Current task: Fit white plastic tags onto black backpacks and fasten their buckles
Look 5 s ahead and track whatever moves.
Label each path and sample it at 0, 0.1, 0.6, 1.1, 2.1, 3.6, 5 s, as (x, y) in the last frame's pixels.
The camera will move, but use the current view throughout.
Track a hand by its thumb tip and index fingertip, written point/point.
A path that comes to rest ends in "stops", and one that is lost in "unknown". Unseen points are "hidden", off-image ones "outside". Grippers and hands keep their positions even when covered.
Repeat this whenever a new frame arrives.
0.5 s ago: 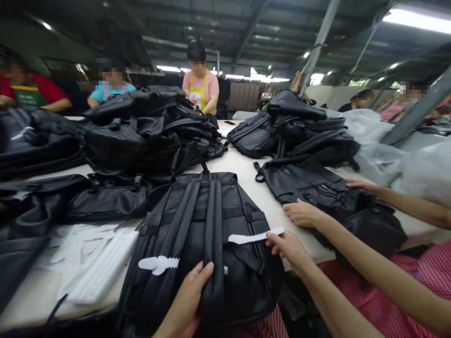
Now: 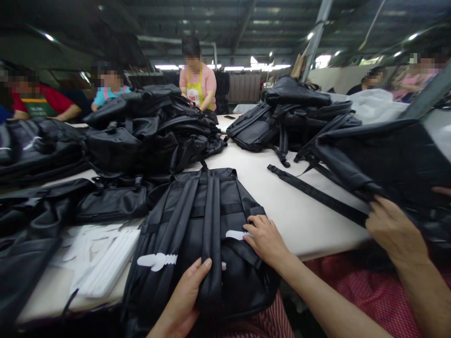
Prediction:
white plastic tag: (238, 235) (238, 233) (230, 258) (223, 253) (198, 253) (203, 253) (197, 253)
left hand: (214, 259)/(219, 260) (214, 259)/(219, 260) (211, 260)/(215, 263) (210, 259)/(217, 261) (213, 259)/(216, 250) (213, 260)/(215, 249) (193, 259)/(198, 261)
right hand: (245, 235)/(243, 229) (247, 233)/(246, 233) (241, 259)/(239, 265) (227, 250)/(222, 231) (222, 255)/(212, 234) (222, 247)/(212, 245) (204, 251)/(207, 256)

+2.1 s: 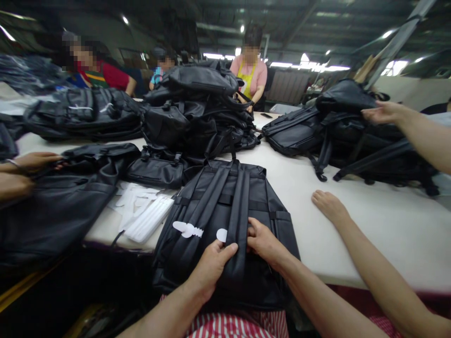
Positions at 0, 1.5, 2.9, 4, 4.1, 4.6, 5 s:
left hand: (238, 244)/(240, 237) (239, 245)/(239, 236) (219, 238)/(221, 241) (218, 241)/(221, 241) (219, 242)/(222, 242) (217, 237)/(216, 239) (225, 235)/(224, 239)
right hand: (246, 244)/(238, 222) (249, 236)/(240, 231) (228, 235)/(230, 240) (228, 235)/(228, 241) (230, 236)/(228, 241) (232, 236)/(225, 238) (234, 237)/(229, 233)

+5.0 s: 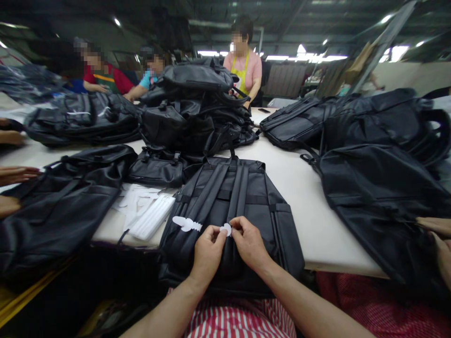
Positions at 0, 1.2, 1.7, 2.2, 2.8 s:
right hand: (234, 231)/(229, 227) (232, 230)/(235, 239) stops

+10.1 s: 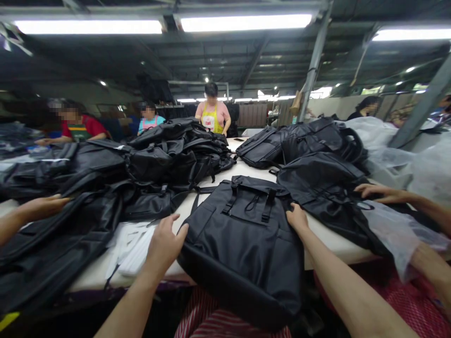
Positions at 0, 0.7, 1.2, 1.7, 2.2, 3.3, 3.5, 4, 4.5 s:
black backpack: (243, 242) (238, 253) (236, 247) (238, 238) (234, 238) (234, 243) (237, 250) stops
left hand: (188, 230)/(182, 222) (184, 277)/(185, 273) (234, 204)/(236, 207) (234, 212)/(242, 219) (237, 229)/(242, 241) (229, 252)/(230, 279) unknown
right hand: (290, 213)/(292, 205) (275, 207)/(270, 200) (238, 220)/(236, 212) (224, 264)/(214, 263) (235, 222)/(232, 226) (235, 196)/(233, 205) stops

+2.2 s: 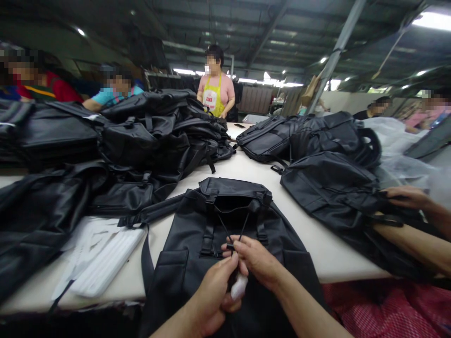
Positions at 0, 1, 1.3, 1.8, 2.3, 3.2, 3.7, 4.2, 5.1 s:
black backpack: (233, 263) (231, 265) (231, 262) (232, 264) (232, 276) (235, 273) (235, 253) (241, 247) (240, 248)
left hand: (237, 251)/(243, 270) (228, 300)/outside unknown
right hand: (236, 241)/(229, 241) (234, 196)/(232, 208) (232, 194)/(229, 205) (234, 195)/(231, 206) (235, 197)/(230, 208) (229, 234)/(222, 234) (243, 216)/(240, 212) (235, 222)/(236, 223) (231, 239)/(231, 237)

